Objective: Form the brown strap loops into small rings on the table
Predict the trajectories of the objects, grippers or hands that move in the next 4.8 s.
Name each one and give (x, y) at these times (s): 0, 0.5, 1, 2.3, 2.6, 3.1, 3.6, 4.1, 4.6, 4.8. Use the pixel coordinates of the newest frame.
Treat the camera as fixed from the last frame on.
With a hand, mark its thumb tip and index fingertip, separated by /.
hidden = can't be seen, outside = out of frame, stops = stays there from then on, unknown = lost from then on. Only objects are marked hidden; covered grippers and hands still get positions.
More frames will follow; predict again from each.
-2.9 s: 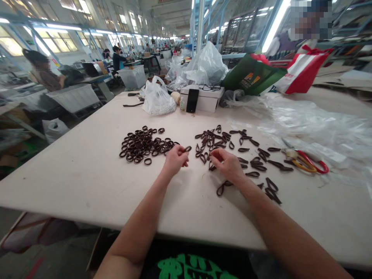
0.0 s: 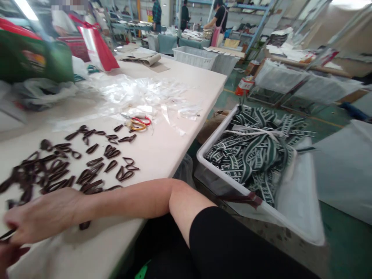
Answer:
brown strap loop: hidden hidden (43, 175) (1, 232) outside (3, 238) outside (8, 238) outside outside

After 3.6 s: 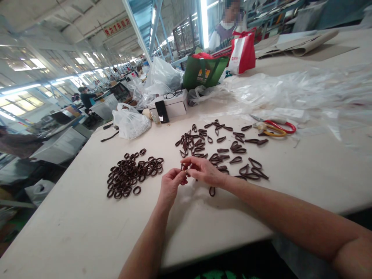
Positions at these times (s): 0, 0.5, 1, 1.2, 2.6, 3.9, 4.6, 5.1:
left hand: (187, 171)/(185, 177) (187, 176)/(185, 178) (184, 173)/(183, 174) (182, 172)/(180, 173) (183, 174)/(182, 172) (178, 173)/(176, 166) (190, 173)/(189, 166) (184, 165)/(189, 167)
right hand: (188, 172)/(181, 165) (190, 172)/(187, 172) (188, 178)/(185, 178) (188, 176)/(183, 176) (192, 167)/(189, 165) (206, 158)/(205, 160) (194, 167)/(190, 167) (199, 159)/(191, 159)

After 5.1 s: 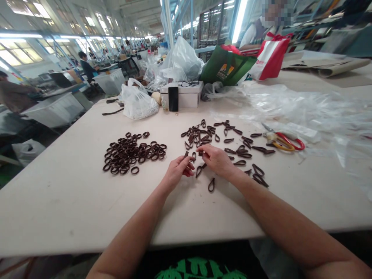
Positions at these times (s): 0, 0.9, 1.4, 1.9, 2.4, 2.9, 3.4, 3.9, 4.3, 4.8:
brown strap loop: (193, 157) (189, 160) (193, 163) (186, 164) (188, 165) (191, 165) (187, 162) (180, 162) (173, 147) (166, 152)
brown strap loop: hidden hidden hidden hidden hidden hidden hidden (210, 146) (188, 164) (189, 165)
left hand: (191, 156)/(193, 160) (186, 157)/(187, 161) (195, 167)/(190, 168) (185, 163)/(185, 162) (188, 163)/(188, 162) (189, 166)/(190, 166) (184, 161)/(184, 161) (187, 162)/(184, 154) (195, 170)/(185, 148) (196, 170)/(191, 152)
right hand: (205, 154)/(196, 153) (196, 155)/(192, 155) (196, 164)/(191, 161) (192, 167)/(193, 168) (195, 168)/(196, 170) (197, 163)/(198, 164) (193, 163)/(193, 164) (209, 150)/(210, 149) (193, 163)/(186, 162) (192, 168)/(188, 169)

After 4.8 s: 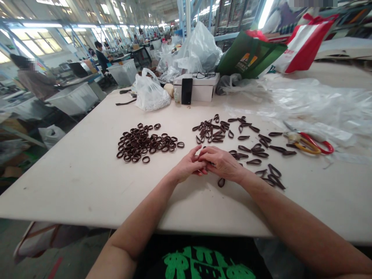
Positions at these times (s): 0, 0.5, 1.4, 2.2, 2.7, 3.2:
brown strap loop: (201, 159) (204, 157) (204, 157) (200, 158) (204, 158) (192, 150)
left hand: (208, 165)/(202, 147) (207, 160)/(202, 161) (205, 155)/(198, 160) (196, 157)/(196, 155) (200, 161)/(200, 159) (186, 150)/(186, 148)
right hand: (203, 162)/(199, 163) (207, 155)/(202, 153) (203, 156)/(200, 153) (202, 161)/(201, 161) (206, 159)/(206, 158) (206, 154)/(204, 151)

